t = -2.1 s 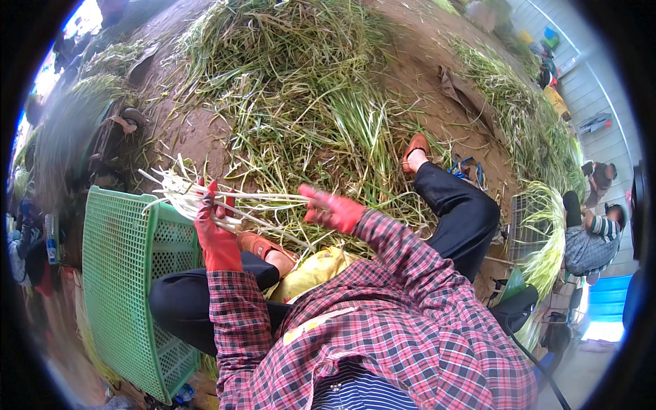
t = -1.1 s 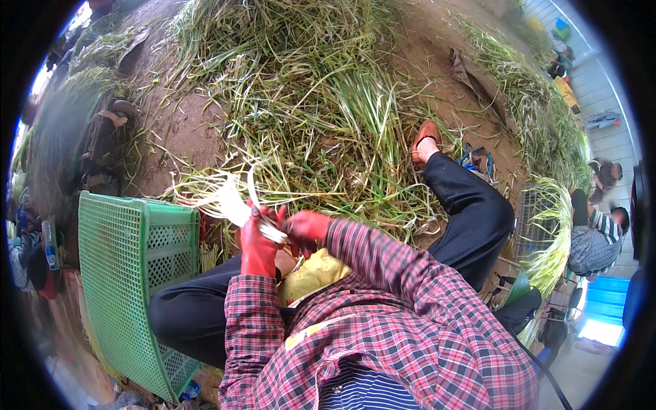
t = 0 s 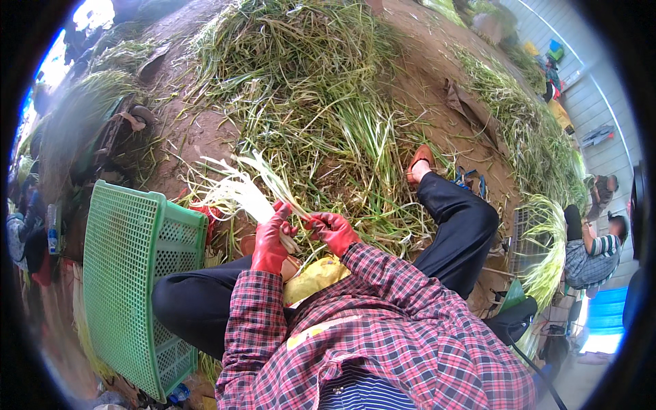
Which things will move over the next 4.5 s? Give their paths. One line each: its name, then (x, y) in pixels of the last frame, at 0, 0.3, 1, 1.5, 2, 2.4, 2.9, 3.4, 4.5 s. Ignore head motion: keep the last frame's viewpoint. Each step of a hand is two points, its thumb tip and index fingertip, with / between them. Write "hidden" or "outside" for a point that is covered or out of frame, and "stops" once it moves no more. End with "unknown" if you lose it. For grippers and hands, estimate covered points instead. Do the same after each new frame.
bunch of peeled pale stalks: (252, 201) (248, 200) (222, 197) (254, 200) (249, 198) (250, 191) (188, 205) (224, 202) (235, 155)
left hand: (283, 206)/(282, 202) (283, 206)/(276, 198) (236, 192)/(244, 180) (283, 203)/(286, 200) (280, 202)/(281, 200) (283, 203)/(285, 194) (206, 192)/(203, 182) (244, 194)/(240, 184) (190, 157)/(206, 132)
right hand: (312, 221)/(307, 216) (300, 211)/(292, 213) (339, 197)/(331, 193) (305, 223)/(300, 216) (323, 205)/(314, 210) (297, 204)/(289, 212) (351, 216)/(346, 212) (286, 259)/(278, 243) (298, 176)/(289, 166)

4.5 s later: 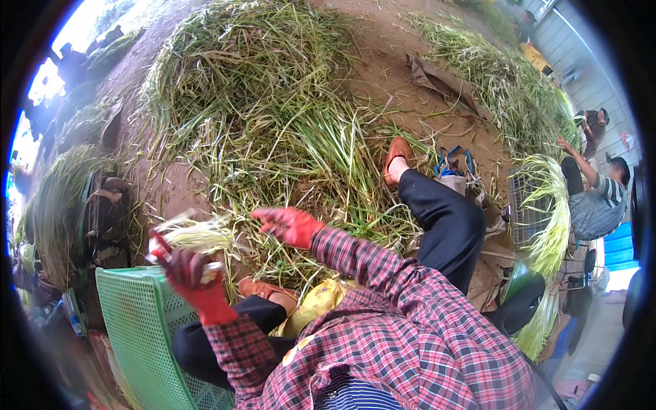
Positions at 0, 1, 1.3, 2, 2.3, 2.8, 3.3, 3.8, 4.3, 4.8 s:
bunch of peeled pale stalks: (195, 241) (234, 230) (227, 239) (214, 240) (182, 257) (199, 245) (202, 254) (188, 260) (183, 255) (229, 248)
left hand: (158, 259)/(162, 230) (265, 240)/(266, 233) (254, 248)/(255, 236) (244, 245)/(236, 235) (208, 250)/(196, 243) (232, 247)/(224, 239) (225, 253)/(216, 237) (197, 249)/(188, 240) (195, 246)/(187, 235) (254, 249)/(245, 239)
right hand: (266, 227)/(255, 217) (295, 265)/(298, 259) (271, 255)/(270, 254) (283, 256)/(285, 255) (316, 271)/(307, 266) (244, 240)/(240, 233) (250, 256)/(242, 248) (361, 259)/(362, 253) (291, 296)/(289, 304) (293, 206)/(288, 209)

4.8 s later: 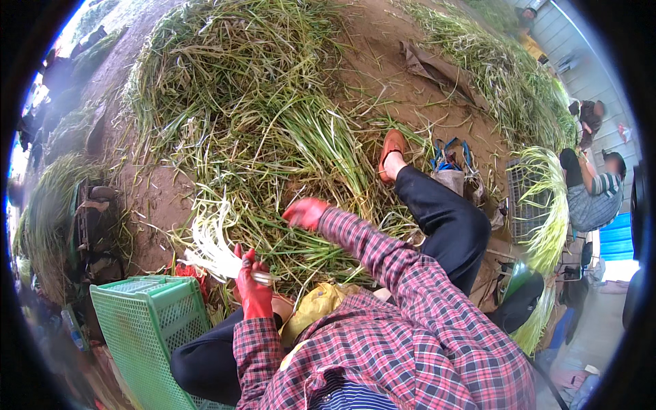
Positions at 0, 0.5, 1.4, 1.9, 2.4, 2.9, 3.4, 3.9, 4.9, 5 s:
bunch of peeled pale stalks: (219, 258) (219, 240) (205, 258) (215, 249) (220, 260) (227, 252) (174, 280) (198, 262) (231, 255) (235, 251)
left hand: (246, 257)/(235, 247) (232, 253)/(244, 223) (233, 254)/(230, 243) (241, 256)/(238, 242) (249, 262)/(251, 253) (253, 261)/(253, 251) (186, 270)/(181, 260) (215, 256)/(210, 245) (262, 264)/(264, 261) (263, 264)/(266, 262)
right hand: (284, 209)/(279, 212) (316, 195)/(321, 193) (371, 203)/(373, 205) (269, 274)/(266, 278) (256, 264)/(259, 263) (257, 259)/(260, 261) (331, 273)/(333, 268) (304, 213)/(313, 210) (273, 278)/(268, 271) (269, 277)/(272, 277)

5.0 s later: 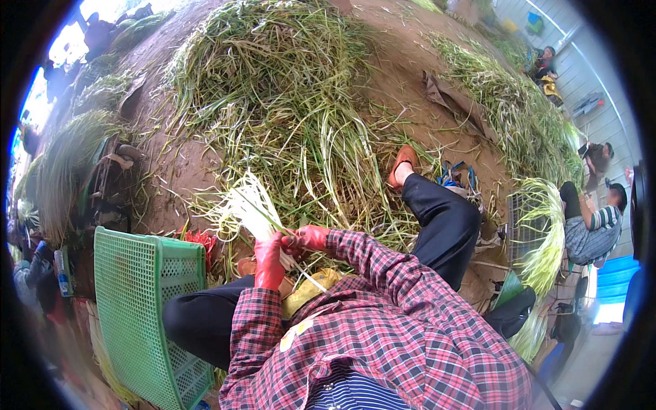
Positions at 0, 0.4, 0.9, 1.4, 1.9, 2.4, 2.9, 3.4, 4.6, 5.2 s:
bunch of peeled pale stalks: (255, 213) (245, 213) (201, 215) (207, 214) (194, 218) (217, 210) (220, 217) (240, 209) (258, 215) (174, 231)
left hand: (279, 229)/(282, 229) (273, 221)/(278, 222) (223, 217)/(230, 210) (231, 221)/(237, 219) (203, 219)/(210, 213) (232, 212)/(236, 206) (236, 219)/(235, 206) (264, 215)/(259, 206) (280, 225)/(280, 223) (191, 226)/(183, 216)
right hand: (282, 242)/(282, 248) (279, 223)/(277, 233) (372, 239)/(374, 239) (280, 235)/(274, 233) (334, 223)/(334, 232) (307, 207)/(308, 208) (310, 191)/(317, 195) (295, 219)/(303, 220) (286, 220)/(277, 227) (365, 229)/(366, 225)

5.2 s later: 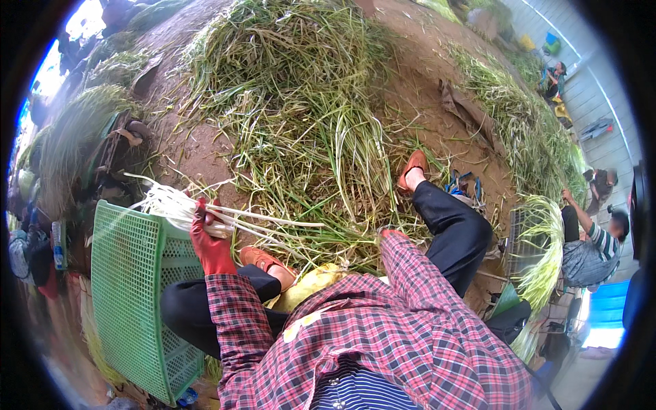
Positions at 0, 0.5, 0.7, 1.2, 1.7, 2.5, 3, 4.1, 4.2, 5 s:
bunch of peeled pale stalks: (181, 210) (213, 204) (210, 205) (254, 202) (264, 210) (265, 206) (264, 206) (270, 201) (252, 195) (234, 182)
handful of green leafy stalks: hidden hidden hidden hidden hidden hidden hidden hidden (344, 154) (314, 157)
left hand: (201, 207)/(192, 197) (225, 202)/(226, 191) (225, 199)/(221, 188) (280, 215)/(284, 207) (287, 215)/(295, 214) (298, 224)/(305, 226) (296, 226)/(301, 227) (304, 217)/(310, 214) (278, 198)/(284, 192) (248, 198)/(257, 180)
right hand: (371, 228)/(372, 225) (295, 210)/(274, 235) (309, 246)/(297, 256) (292, 227)/(290, 236) (321, 222)/(309, 230) (297, 189)/(302, 192) (373, 249)/(376, 248) (353, 261)/(357, 266) (364, 263)/(369, 266) (314, 201)/(318, 203)

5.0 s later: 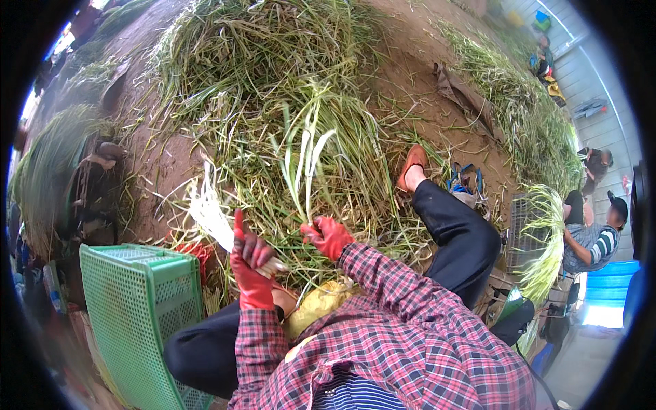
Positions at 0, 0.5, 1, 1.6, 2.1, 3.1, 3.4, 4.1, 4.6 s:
bunch of peeled pale stalks: (215, 221) (191, 287) (231, 266) (248, 259) (246, 254) (206, 269) (178, 279) (183, 276) (198, 266)
handful of green leafy stalks: (305, 179) (278, 239) (291, 268) (288, 281) (278, 279) (271, 295) (277, 277) (277, 283) (284, 286)
left hand: (234, 240)/(241, 214) (205, 286)/(202, 254) (261, 263)/(260, 244) (284, 268)/(280, 250) (278, 269)/(278, 261) (232, 273)/(218, 251) (195, 277)/(179, 257) (199, 271)/(185, 253) (213, 267)/(202, 245)
right hand: (309, 221)/(314, 221) (305, 259)/(294, 260) (311, 271)/(296, 266) (311, 281)/(301, 273) (274, 251)/(287, 244) (297, 253)/(285, 255) (384, 247)/(385, 239) (330, 264)/(328, 268) (319, 227)/(307, 218)

